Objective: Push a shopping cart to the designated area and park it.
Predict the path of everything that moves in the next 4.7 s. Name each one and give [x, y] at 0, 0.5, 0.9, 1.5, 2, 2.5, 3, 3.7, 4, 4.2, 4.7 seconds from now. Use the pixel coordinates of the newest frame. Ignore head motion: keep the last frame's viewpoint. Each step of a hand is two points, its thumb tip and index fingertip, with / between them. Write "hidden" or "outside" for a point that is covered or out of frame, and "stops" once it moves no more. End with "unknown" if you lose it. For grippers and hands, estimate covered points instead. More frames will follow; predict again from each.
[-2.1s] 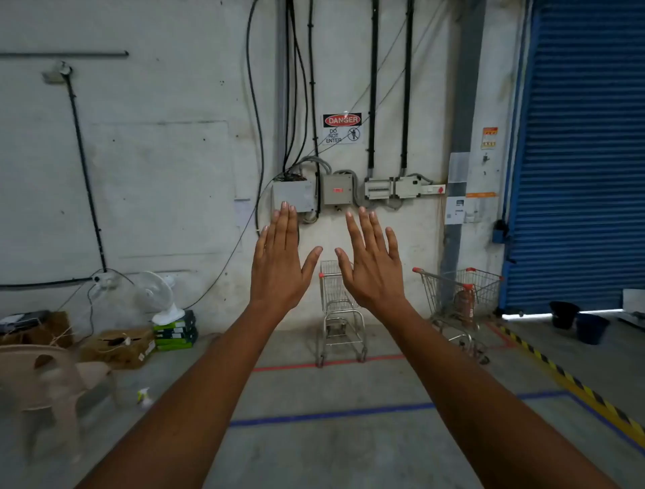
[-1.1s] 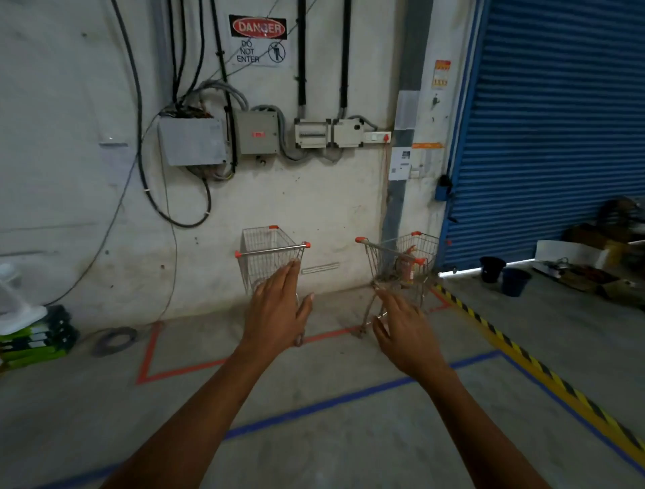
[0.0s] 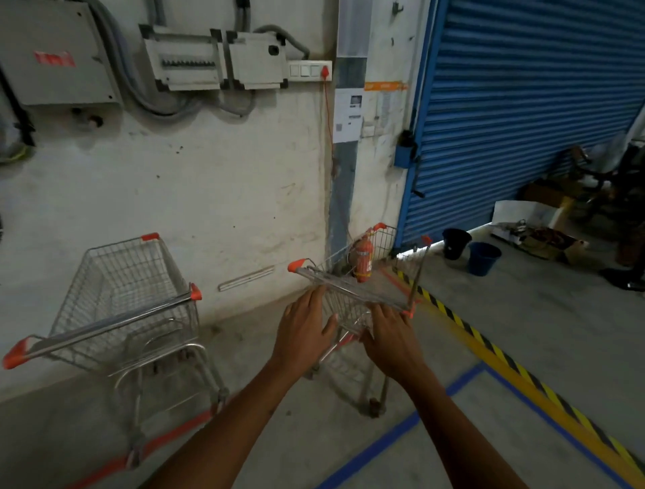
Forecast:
metal shopping cart with orange corners: [363, 292] [367, 289] [365, 296] [361, 310] [349, 330] [314, 371] [272, 407] [157, 471] outside outside outside
left hand: [334, 313]/[322, 283] [345, 286]/[348, 263] [341, 292]/[341, 287] [360, 324]/[355, 317] [427, 368]/[420, 368] [466, 376]/[459, 383] [420, 355]/[417, 370] [302, 385]/[301, 399] [221, 418]/[225, 429] [166, 446]/[170, 455] outside
right hand: [360, 329]/[368, 305] [355, 295]/[363, 277] [357, 300]/[360, 296] [385, 322]/[382, 319] [450, 352]/[435, 347] [457, 327]/[448, 322] [388, 311]/[381, 311] [281, 331]/[275, 331] [205, 356]/[199, 355] [153, 375]/[147, 376] outside

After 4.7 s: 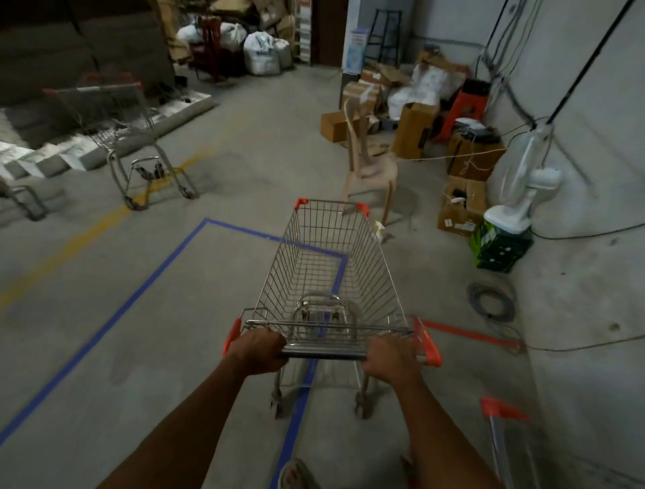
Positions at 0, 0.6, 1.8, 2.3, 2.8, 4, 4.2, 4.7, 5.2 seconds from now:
metal shopping cart with orange corners: [326, 282] [324, 193] [261, 121] [233, 109] [195, 106] [107, 117] [96, 118] [73, 132] [63, 132]
left hand: [285, 357]/[277, 355] [304, 240]/[299, 242] [279, 152]/[277, 152] [261, 138]/[258, 141] [231, 124]/[230, 128] [156, 117]/[155, 125] [143, 118]/[145, 124] [116, 125]/[123, 132] [95, 124]/[107, 128]
right hand: [367, 361]/[373, 356] [360, 239]/[363, 238] [302, 136]/[301, 136] [272, 120]/[271, 120] [227, 112]/[225, 113] [122, 122]/[121, 123] [105, 123]/[106, 123] [72, 136]/[69, 136] [54, 143]/[50, 144]

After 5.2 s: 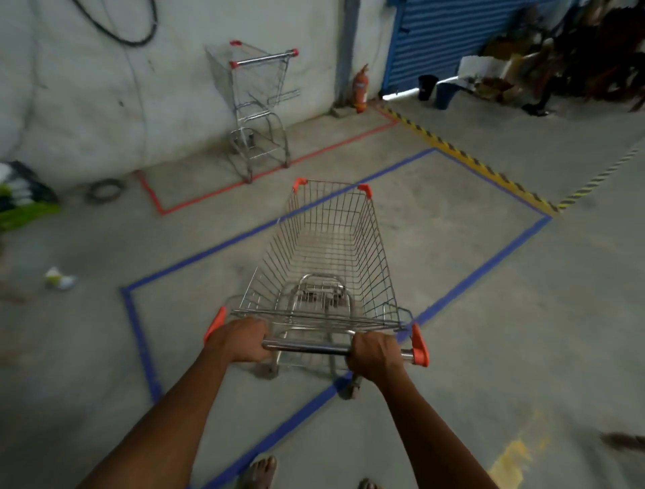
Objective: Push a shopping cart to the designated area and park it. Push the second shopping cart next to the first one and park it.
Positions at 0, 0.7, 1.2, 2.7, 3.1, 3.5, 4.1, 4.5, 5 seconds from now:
metal shopping cart with orange corners: [324, 267] [288, 313] [265, 382] [166, 323] [165, 312] [163, 312] [171, 316] [183, 347] [183, 347]
left hand: [272, 352]/[258, 350] [320, 475]/[306, 482] outside [131, 481]/outside [128, 451]/[116, 463] [128, 448]/[112, 464] outside outside outside
right hand: [352, 348]/[358, 350] [396, 401]/[400, 398] outside [225, 391]/[239, 386] [219, 373]/[232, 370] [220, 371]/[230, 365] [77, 436]/[109, 417] outside outside

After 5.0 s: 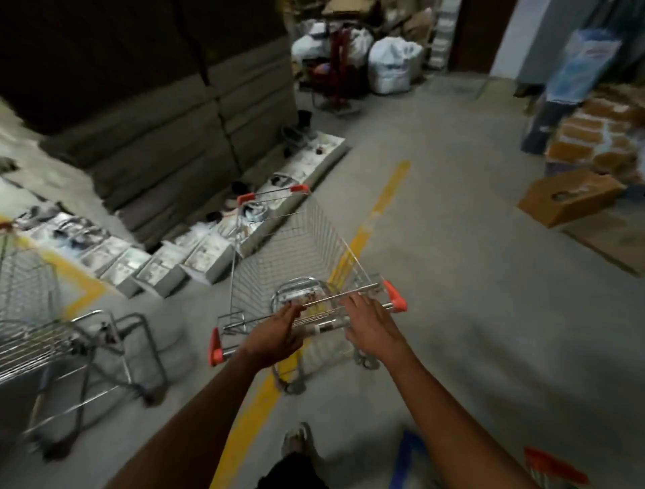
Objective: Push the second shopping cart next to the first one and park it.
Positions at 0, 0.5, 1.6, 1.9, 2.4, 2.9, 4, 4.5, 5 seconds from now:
metal shopping cart with white handle label: [292, 272] [288, 272] [214, 321] [160, 367] [35, 477] outside outside outside outside
left hand: [305, 337]/[304, 311] [271, 355]/[266, 351] [161, 398]/[160, 391] [103, 439]/[105, 431] outside outside outside outside outside
right hand: [350, 332]/[343, 306] [317, 343]/[328, 332] [216, 415]/[234, 411] [122, 476]/[165, 476] outside outside outside outside outside

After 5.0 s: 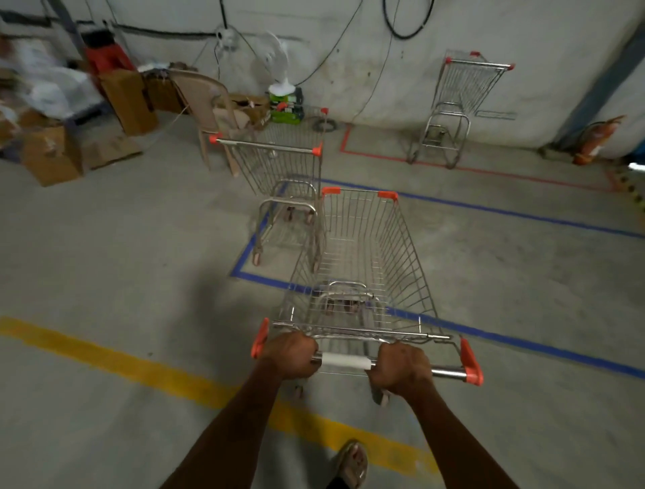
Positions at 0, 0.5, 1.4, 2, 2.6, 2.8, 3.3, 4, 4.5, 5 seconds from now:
metal shopping cart with orange corners: [280, 171] [280, 171] [280, 171] [280, 171] [283, 157] [284, 158] [288, 151] [284, 144] [280, 138] [274, 128]
metal shopping cart with white handle label: [355, 277] [362, 216] [379, 170] [380, 165] [379, 166] [378, 158] [370, 162] stops
left hand: [314, 360]/[303, 360] [328, 254]/[321, 257] [347, 182]/[342, 185] [351, 174]/[348, 176] [326, 139]/[314, 149] [318, 148]/[315, 147] [290, 155]/[294, 147] [279, 159]/[277, 158] stops
right hand: [367, 366]/[382, 357] [367, 261]/[379, 260] [376, 183]/[387, 188] [380, 176]/[389, 178] [374, 177]/[389, 179] [344, 148]/[358, 153] [298, 154]/[299, 150] [277, 150]/[291, 159] [280, 151]/[294, 162] [275, 144]/[291, 158]

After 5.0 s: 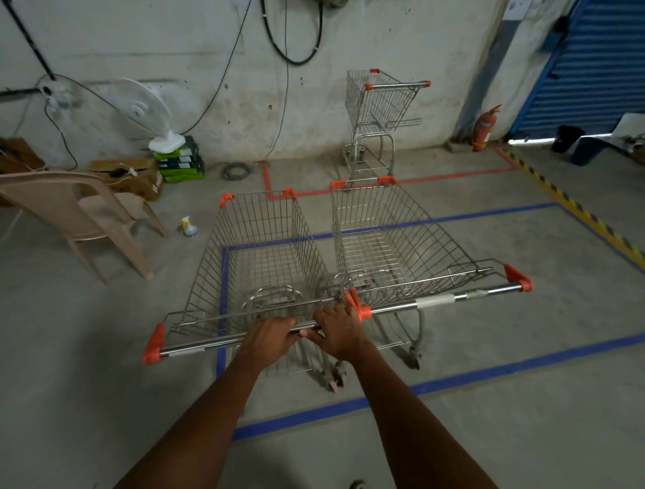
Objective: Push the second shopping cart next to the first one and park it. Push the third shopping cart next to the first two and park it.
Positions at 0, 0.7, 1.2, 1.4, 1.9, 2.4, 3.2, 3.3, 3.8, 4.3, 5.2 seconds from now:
left hand: [302, 332]/[293, 325] [337, 337]/[343, 304] outside outside unknown
right hand: [300, 327]/[318, 324] [339, 324]/[347, 299] outside outside unknown

